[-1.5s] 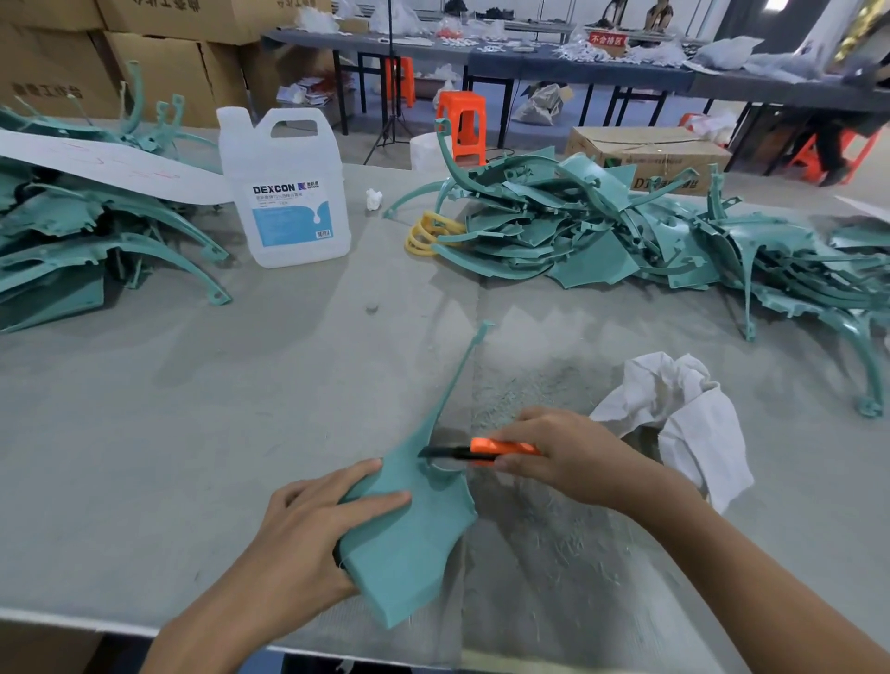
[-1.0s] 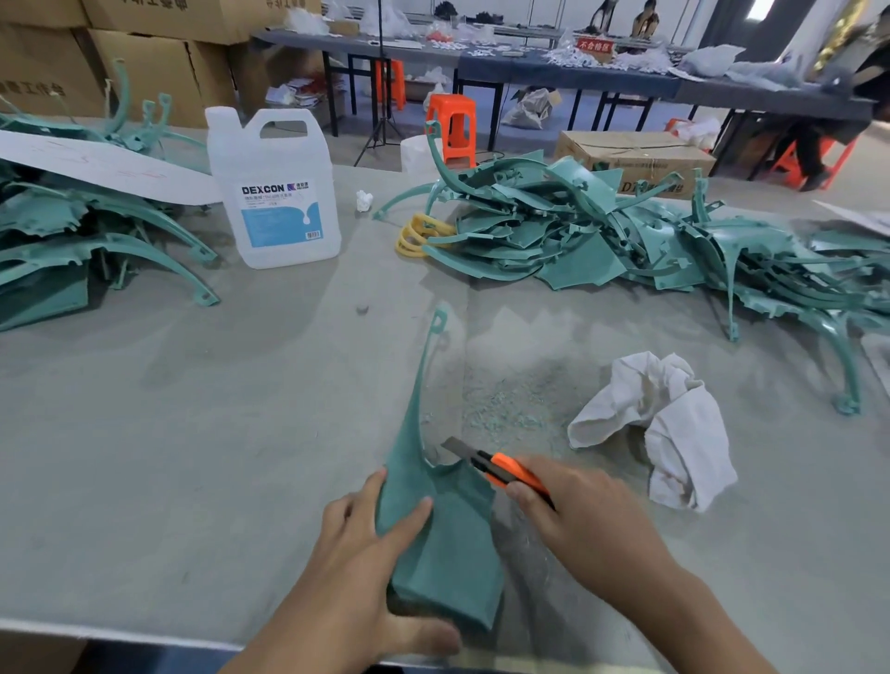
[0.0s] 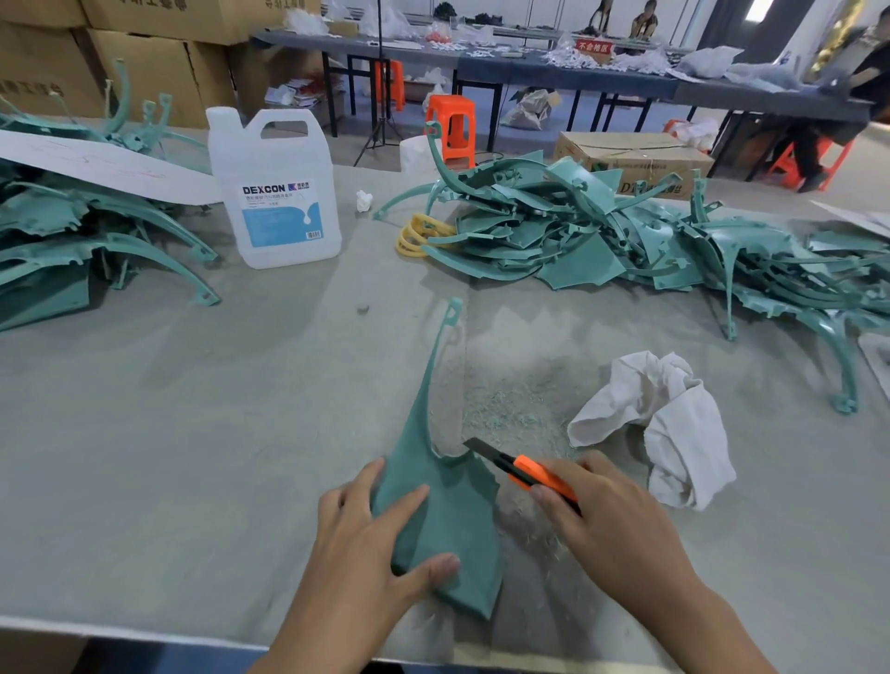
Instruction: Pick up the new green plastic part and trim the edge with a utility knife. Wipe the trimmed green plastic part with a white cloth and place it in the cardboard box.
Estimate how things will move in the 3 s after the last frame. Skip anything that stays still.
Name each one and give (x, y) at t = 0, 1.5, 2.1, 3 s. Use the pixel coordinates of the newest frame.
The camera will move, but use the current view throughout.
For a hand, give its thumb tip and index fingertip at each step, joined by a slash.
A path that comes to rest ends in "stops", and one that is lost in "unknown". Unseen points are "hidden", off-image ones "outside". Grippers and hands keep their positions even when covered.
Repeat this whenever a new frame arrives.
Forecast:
green plastic part: (442, 514) (375, 420) (491, 294) (470, 390)
orange utility knife: (531, 474) (605, 495) stops
white cloth: (665, 421) (658, 399) (472, 345) (541, 344)
left hand: (464, 561)/(433, 475) (363, 443)/(373, 423) (436, 377)/(476, 360) (445, 417)/(455, 377)
right hand: (535, 484)/(529, 467) (645, 427)/(652, 426) (456, 382)/(442, 349) (543, 353)/(533, 358)

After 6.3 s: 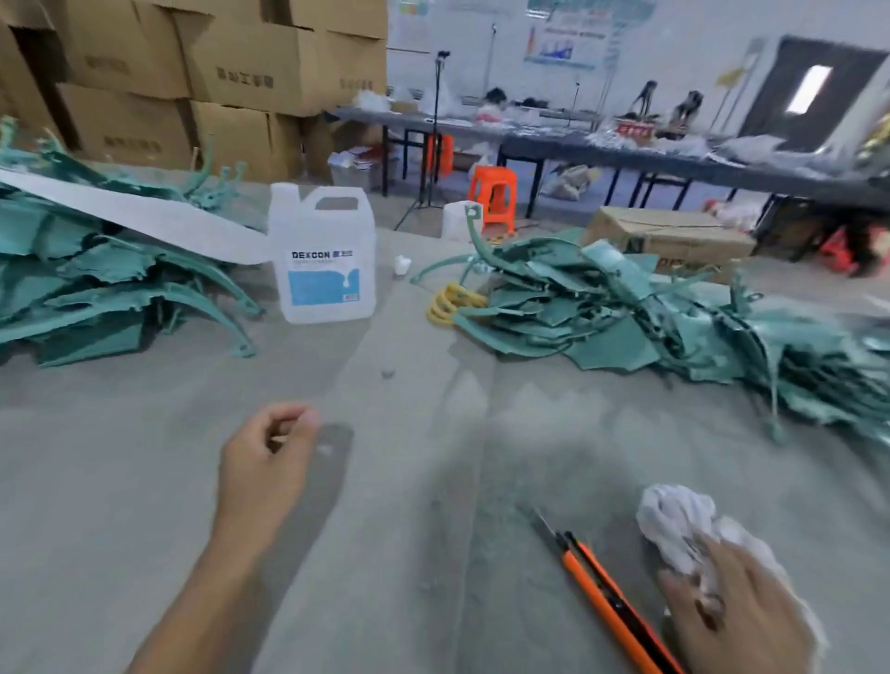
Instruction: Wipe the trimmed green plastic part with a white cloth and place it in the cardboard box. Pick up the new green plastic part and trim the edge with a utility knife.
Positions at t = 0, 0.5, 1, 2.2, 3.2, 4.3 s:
green plastic part: hidden hidden (527, 298) (431, 557) (436, 535) (452, 531)
orange utility knife: (609, 598) (609, 598) (609, 598) (615, 575) (629, 588) (562, 535)
white cloth: (702, 542) (719, 482) (757, 459) (813, 603) stops
left hand: (310, 417)/(311, 414) (515, 312)/(508, 293) (508, 309)/(509, 314) (429, 613)/(413, 505) (438, 563)/(434, 512) (454, 560)/(457, 509)
right hand: (676, 597)/(709, 548) (483, 540)/(493, 513) (625, 562)/(632, 566) (632, 626)/(647, 610) (599, 646)/(624, 599) (571, 556)/(586, 577)

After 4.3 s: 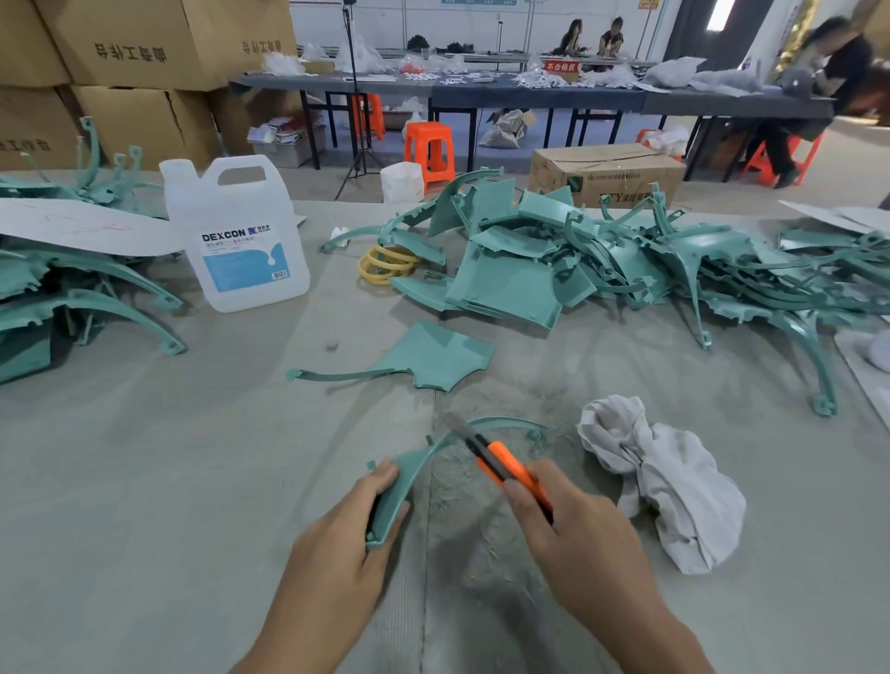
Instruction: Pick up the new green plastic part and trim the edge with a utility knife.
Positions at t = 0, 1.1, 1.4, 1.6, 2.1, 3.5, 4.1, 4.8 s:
green plastic part: (399, 484) (400, 506) (397, 508) (395, 509) (387, 517) (393, 484) (393, 498) (386, 504)
orange utility knife: (505, 466) (581, 435) (491, 477) (554, 449) (578, 448) (471, 534) (481, 509) (547, 413)
left hand: (404, 509)/(402, 462) (394, 556)/(397, 487) (389, 568)/(400, 493) (390, 554)/(396, 490) (403, 569)/(372, 504) (370, 535)/(386, 469) (370, 533)/(384, 466) (365, 490)/(308, 451)
right hand: (512, 482)/(531, 498) (586, 431)/(594, 446) (495, 483)/(491, 479) (554, 453)/(550, 452) (579, 458)/(576, 444) (481, 565)/(455, 514) (489, 526)/(472, 514) (551, 427)/(548, 439)

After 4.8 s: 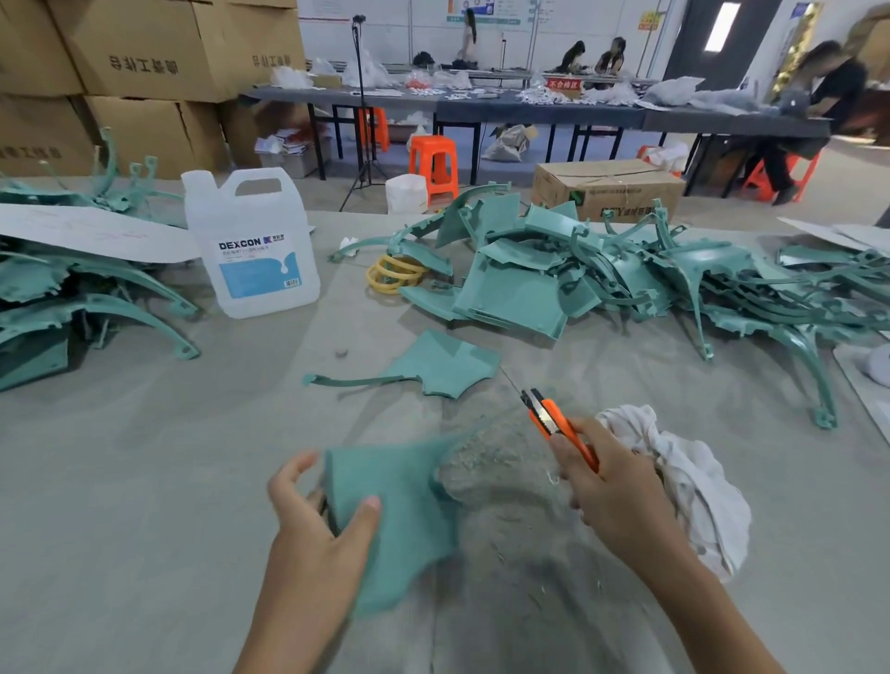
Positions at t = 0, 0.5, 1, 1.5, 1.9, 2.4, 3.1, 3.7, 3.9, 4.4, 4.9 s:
green plastic part: (399, 507) (435, 536) (447, 541) (466, 548) (464, 552) (471, 553) (470, 550) (464, 549) (436, 549) (431, 607) (439, 586)
orange utility knife: (555, 421) (506, 474) (513, 506) (561, 435) (540, 463) (568, 443) (558, 453) (550, 465) (559, 451) (581, 435) (564, 434)
left hand: (379, 493)/(325, 454) (481, 599)/(440, 497) (476, 598)/(449, 482) (501, 593)/(461, 510) (499, 598)/(463, 514) (503, 598)/(467, 510) (498, 599)/(464, 510) (493, 600)/(461, 503) (471, 598)/(446, 490) (501, 457)/(484, 425) (506, 423)/(498, 449)
right hand: (559, 434)/(556, 446) (512, 484)/(517, 468) (520, 522)/(521, 491) (561, 446)/(562, 434) (542, 473)/(537, 456) (565, 450)/(573, 444) (559, 466)/(571, 473) (554, 478)/(562, 485) (567, 460)/(580, 472) (582, 452)/(577, 460) (567, 448)/(582, 465)

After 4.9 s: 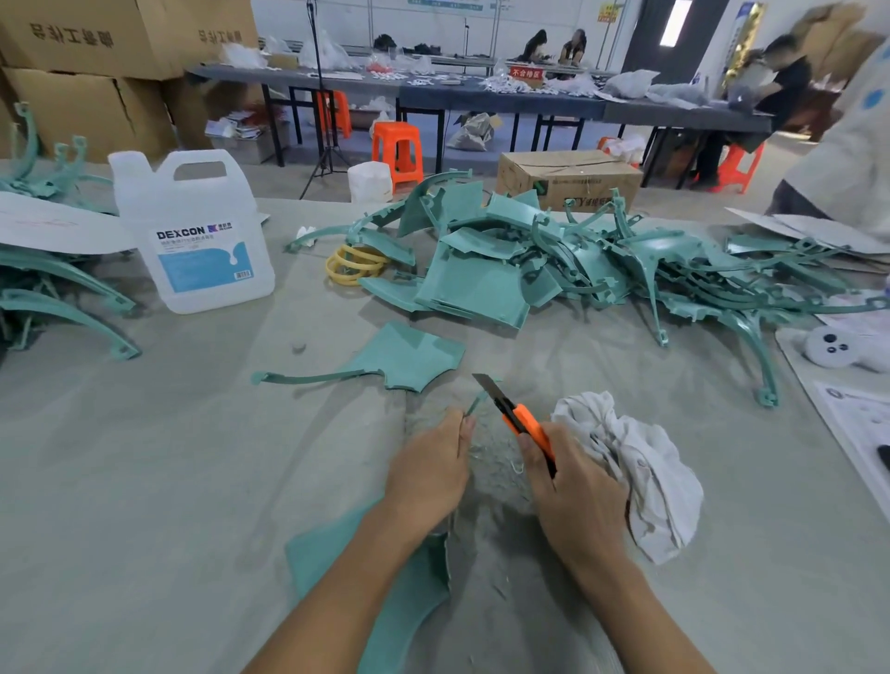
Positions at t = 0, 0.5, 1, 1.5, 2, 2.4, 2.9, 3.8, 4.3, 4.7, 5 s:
green plastic part: (403, 584) (406, 588) (407, 587) (401, 571) (405, 538) (391, 520) (393, 521) (388, 521) (391, 524) (387, 519) (386, 517)
orange utility knife: (526, 424) (547, 411) (536, 417) (561, 408) (564, 427) (473, 493) (472, 490) (490, 485) (494, 496) (488, 493) (484, 492)
left hand: (469, 415)/(462, 441) (469, 415)/(462, 443) (467, 415)/(460, 443) (473, 408)/(465, 433) (398, 512)/(390, 479) (398, 555)/(366, 473) stops
right hand: (529, 437)/(544, 454) (547, 423)/(555, 435) (538, 431)/(545, 435) (561, 421)/(557, 431) (569, 463)/(557, 452) (489, 510)/(487, 501) (482, 504)/(487, 494) (502, 502)/(502, 493) (509, 501)/(516, 508) (507, 499)/(515, 503) (497, 495)/(509, 501)

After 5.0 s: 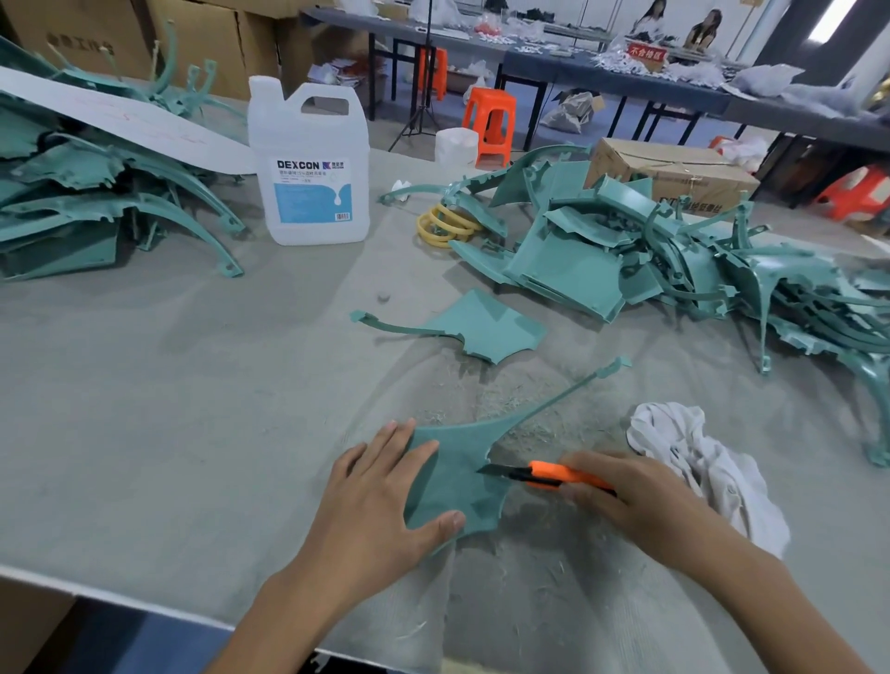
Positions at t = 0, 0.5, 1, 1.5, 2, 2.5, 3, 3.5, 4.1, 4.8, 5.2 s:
green plastic part: (452, 475) (454, 435) (455, 435) (455, 435) (454, 437) (455, 440) (461, 440) (460, 400) (463, 389) (461, 392) (456, 384)
orange utility knife: (549, 475) (555, 479) (561, 466) (560, 459) (559, 454) (555, 475) (575, 446) (526, 468) (552, 416) (557, 403) (510, 446)
left hand: (461, 511)/(435, 426) (466, 462)/(429, 403) (465, 464)/(428, 403) (464, 463)/(428, 404) (462, 463)/(427, 405) (473, 494)/(430, 398) (487, 515)/(432, 401) (433, 432)/(442, 402) (440, 413)/(444, 394) (436, 420)/(438, 401) (444, 404)/(424, 434)
right hand: (564, 482)/(573, 491) (567, 491)/(566, 487) (573, 483)/(567, 478) (571, 473)/(567, 467) (567, 466)/(566, 463) (566, 490)/(561, 478) (587, 467)/(586, 474) (536, 495)/(532, 492) (558, 435)/(550, 446) (555, 418)/(555, 441) (517, 486)/(515, 462)

